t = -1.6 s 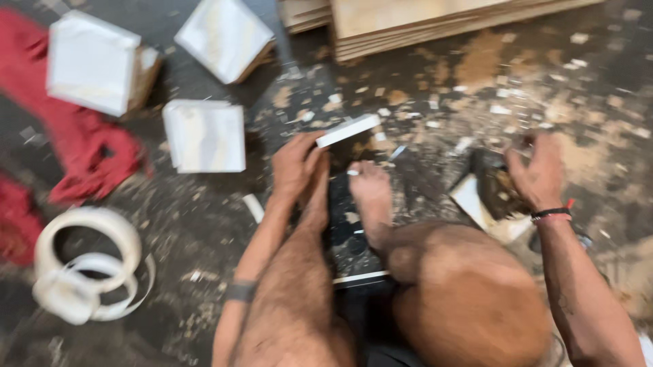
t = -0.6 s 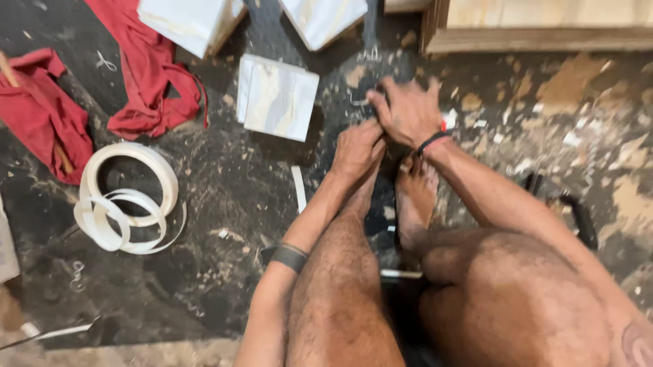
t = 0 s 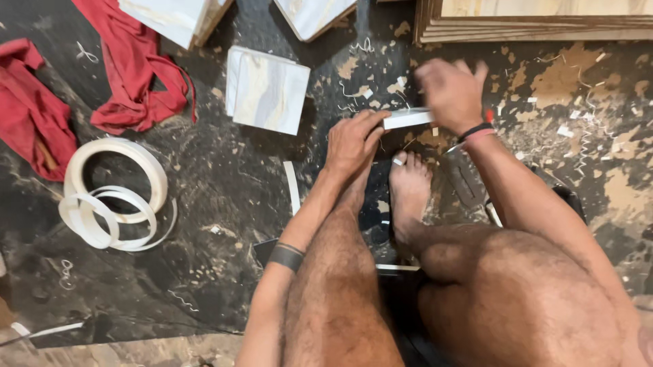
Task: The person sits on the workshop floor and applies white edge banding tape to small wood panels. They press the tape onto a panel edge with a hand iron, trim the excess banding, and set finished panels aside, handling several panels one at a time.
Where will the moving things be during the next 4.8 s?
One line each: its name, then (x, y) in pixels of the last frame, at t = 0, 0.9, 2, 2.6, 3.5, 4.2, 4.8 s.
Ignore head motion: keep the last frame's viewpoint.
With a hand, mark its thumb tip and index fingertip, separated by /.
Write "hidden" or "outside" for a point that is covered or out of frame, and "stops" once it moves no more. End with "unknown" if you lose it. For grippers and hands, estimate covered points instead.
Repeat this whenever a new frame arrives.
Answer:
small marble-patterned square panel: (406, 120) (424, 123) (422, 122) (422, 126) (421, 130) (423, 122) (308, 113)
short white edge banding offcut: hidden hidden (455, 131) (453, 127) (498, 119) stops
left hand: (381, 131)/(385, 115) (418, 129)/(417, 117) (404, 132)/(412, 115) (401, 131)/(409, 120) (399, 136)/(412, 124) (402, 134)/(407, 116) (301, 139)/(292, 123)
right hand: (422, 74)/(419, 69) (432, 136)/(438, 112) (446, 130)/(449, 118) (447, 133)/(446, 136) (462, 75)/(424, 78) (488, 71)/(442, 68) (438, 164)/(425, 164)

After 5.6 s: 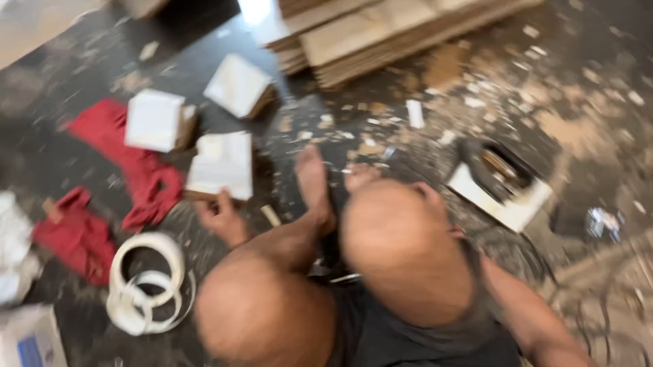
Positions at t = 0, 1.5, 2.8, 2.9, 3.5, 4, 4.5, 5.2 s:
small marble-patterned square panel: (220, 171) (330, 144) (346, 149) (347, 149) (344, 150) (347, 148) stops
flat metal trimming blade: hidden (394, 175) (362, 143) (359, 141) (355, 138) (380, 155) (373, 143) (355, 125)
left hand: (233, 184)/(234, 184) (322, 141)/(315, 129) (336, 158)/(329, 128) (336, 158)/(330, 128) (335, 162)/(313, 145) (335, 148)/(319, 123) (340, 156)/(321, 131) (340, 163)/(323, 141)
right hand: (411, 200)/(412, 193) (393, 154)/(390, 154) (362, 133)/(358, 128) (359, 130)/(354, 127) (353, 131)/(349, 125) (382, 148)/(379, 140) (373, 135)/(368, 130) (358, 114)/(359, 112)

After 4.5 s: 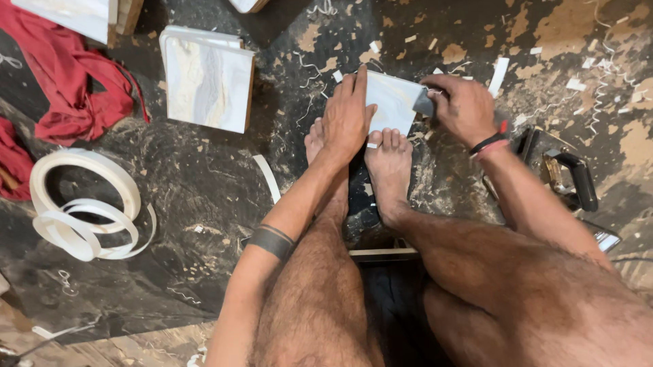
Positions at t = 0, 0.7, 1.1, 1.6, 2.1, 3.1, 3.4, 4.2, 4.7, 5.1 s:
small marble-patterned square panel: (390, 104) (389, 105) (402, 102) (387, 95) (382, 91) (381, 93) (387, 95) (195, 24) outside outside
flat metal trimming blade: (424, 103) (409, 65) (429, 121) (431, 120) (434, 74) (403, 48) (421, 109) (418, 135) (411, 135) (411, 138)
left hand: (375, 108)/(361, 65) (370, 115)/(356, 76) (386, 108)/(384, 75) (363, 117)/(359, 88) (366, 101)/(351, 48) (368, 98)/(345, 48) (374, 95)/(360, 53) unknown
right hand: (430, 93)/(425, 82) (420, 51)/(420, 46) (437, 93)/(431, 83) (441, 102)/(438, 92) (400, 60)/(398, 56) (409, 31)/(415, 23) (427, 76)/(420, 68) (424, 111)/(423, 109) (419, 114)/(417, 112) (417, 117)/(417, 114)

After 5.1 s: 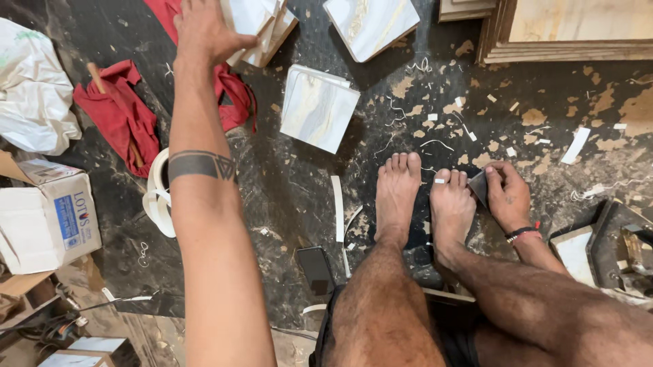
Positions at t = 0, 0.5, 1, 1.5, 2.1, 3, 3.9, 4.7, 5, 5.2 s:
small marble-patterned square panel: (248, 12) (230, 34) stops
small square panel with grey marble veins: (319, 112) (324, 114) (426, 138) (467, 151) (469, 150) (465, 153) (466, 150) (466, 157) (422, 124) (282, 57)
flat metal trimming blade: (480, 188) (476, 187) (478, 191) (495, 190) (493, 177) (497, 157) (545, 133) (516, 184) (504, 189) (503, 186)
left hand: (254, 43)/outside (324, 86)/(285, 38) (421, 169)/(425, 105) (440, 174)/(460, 127) (440, 169)/(458, 120) (436, 146)/(446, 109) (444, 161)/(441, 119) (448, 148)/(449, 119) (388, 131)/(378, 111) (253, 78)/(239, 65)
right hand: (489, 169)/(489, 167) (489, 167)/(489, 165) (487, 170)/(484, 166) (507, 175)/(507, 164) (503, 164)/(500, 159) (510, 142)/(503, 136) (509, 133)/(505, 138) (531, 164)/(532, 162) (518, 173)/(517, 171) (517, 171)/(516, 169)

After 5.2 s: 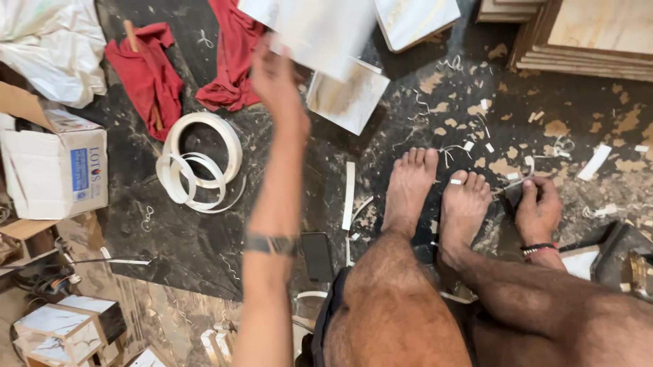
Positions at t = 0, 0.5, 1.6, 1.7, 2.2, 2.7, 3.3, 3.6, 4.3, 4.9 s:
small square panel with grey marble veins: (324, 31) (272, 1) stops
small marble-patterned square panel: (350, 98) (350, 98) (486, 155) (487, 154) (489, 154) (487, 155) (486, 160) (485, 151) (489, 151) (485, 157)
flat metal trimming blade: (513, 196) (511, 197) (516, 200) (515, 196) (512, 192) (536, 176) (540, 114) (529, 163) (523, 167) (529, 150)
left hand: (289, 52)/(277, 38) (311, 48)/(276, 13) (447, 168)/(478, 132) (453, 172)/(472, 124) (453, 173)/(475, 124) (454, 166)/(476, 124) (457, 168)/(493, 126) (458, 148)/(467, 110) (447, 151)/(484, 112) (447, 149)/(480, 115)
right hand: (529, 182)/(528, 181) (526, 184)/(527, 183) (517, 180)/(515, 179) (518, 179)/(516, 178) (518, 179)/(518, 178) (516, 155)/(515, 157) (510, 120)/(510, 117) (532, 147)/(528, 147) (529, 158)/(530, 154) (501, 112)/(494, 113)

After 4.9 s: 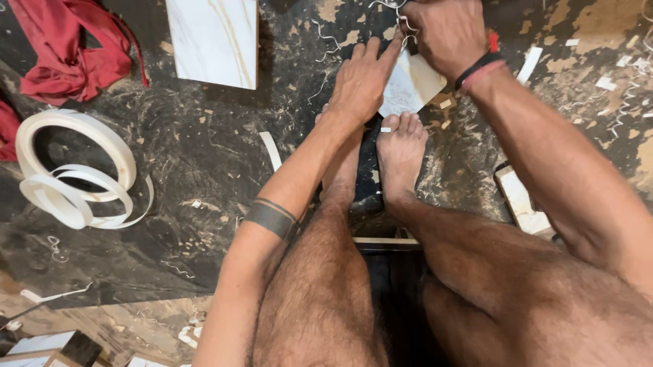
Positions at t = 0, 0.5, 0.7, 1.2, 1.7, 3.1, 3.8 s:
small marble-patterned square panel: (410, 85) (400, 87) (410, 75) (319, 37) outside hidden hidden
flat metal trimming blade: (451, 76) (454, 56) (455, 48) (449, 128) hidden (532, 207) hidden
black smartphone with lit screen: (605, 249) (605, 249) (605, 249) hidden hidden (647, 272) outside
left hand: (369, 82)/(397, 32) (379, 80)/(369, 48) (386, 90)/(380, 42) (284, 44)/(263, 19) (99, 2)/outside (462, 119)/(490, 67) outside
right hand: (419, 24)/(411, 26) (392, 43)/(392, 42) (472, 24)/(470, 14) (460, 104)/(462, 97) (460, 152)/(472, 134) (616, 237)/(603, 229) (543, 207)/outside

